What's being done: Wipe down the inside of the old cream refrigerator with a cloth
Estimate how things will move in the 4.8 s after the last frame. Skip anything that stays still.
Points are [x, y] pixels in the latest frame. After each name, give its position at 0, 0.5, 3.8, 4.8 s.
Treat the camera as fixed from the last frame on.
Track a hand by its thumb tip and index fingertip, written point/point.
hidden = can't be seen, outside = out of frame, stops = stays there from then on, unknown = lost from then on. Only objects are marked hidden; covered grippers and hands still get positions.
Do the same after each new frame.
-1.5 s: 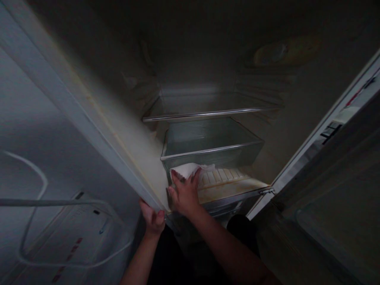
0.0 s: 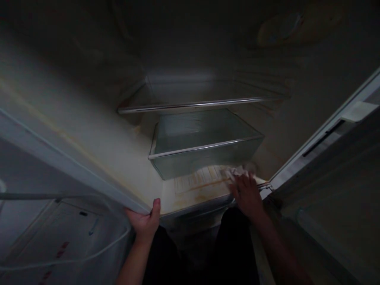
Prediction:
white cloth: [240, 173] [214, 185] hidden outside
cream refrigerator door with clear shelves: [338, 202] [338, 202] hidden outside
left hand: [158, 199]/[137, 198] [157, 196]/[135, 195] [339, 276]/[334, 256] outside/[345, 251]
right hand: [231, 185]/[233, 176] [215, 198]/[211, 190] unknown

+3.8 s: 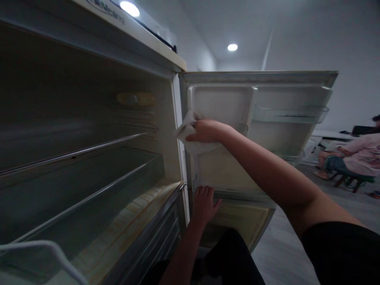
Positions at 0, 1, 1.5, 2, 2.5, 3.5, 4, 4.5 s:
white cloth: hidden [193, 132] [206, 137] [225, 130] [213, 76] [205, 127] [244, 92] [253, 130]
cream refrigerator door with clear shelves: [249, 133] [243, 136] [241, 135] [238, 134] [240, 136] [243, 137] [241, 137] [239, 138]
left hand: [219, 199]/[215, 192] [228, 191]/[218, 187] [227, 192]/[218, 188] [227, 190]/[219, 185] [226, 191]/[219, 186] [223, 195]/[218, 189] [221, 197]/[214, 191] [220, 198]/[213, 192]

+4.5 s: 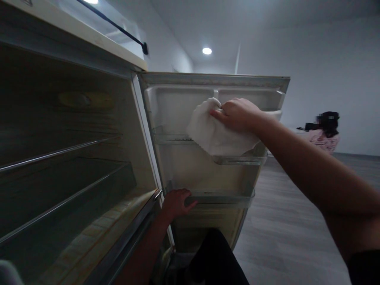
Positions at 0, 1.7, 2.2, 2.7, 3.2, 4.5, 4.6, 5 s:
white cloth: [220, 133] [245, 94] [230, 99] [236, 107] [237, 117] [250, 142] [242, 143] [226, 147]
left hand: [196, 202]/[190, 197] [198, 199]/[192, 194] [188, 210]/[185, 199] [189, 210]/[187, 200] [194, 204]/[189, 196] [192, 205]/[187, 197] [193, 204]/[188, 197] [196, 201]/[190, 196]
right hand: [209, 113]/[220, 116] [240, 99]/[236, 99] [232, 95]/[233, 86] [237, 113]/[253, 104] [250, 114]/[237, 118] [251, 144]/[246, 140] [242, 143]/[237, 140] [226, 150]/[219, 147]

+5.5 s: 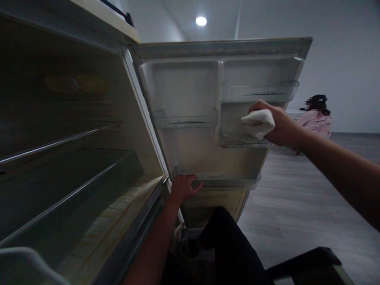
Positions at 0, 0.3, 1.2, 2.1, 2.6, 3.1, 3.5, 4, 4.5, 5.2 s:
white cloth: [259, 123] [223, 145] [231, 133] [175, 147] [176, 135] [177, 135] [175, 137] [203, 135] [242, 154] [176, 150]
right hand: [249, 127]/[248, 119] [225, 149]/[220, 144] [236, 140]/[230, 135] [180, 154]/[174, 151] [177, 140]/[170, 138] [178, 142]/[174, 141] [176, 153]/[172, 149] [202, 150]/[195, 141] [246, 157]/[237, 148] [181, 160]/[176, 156]

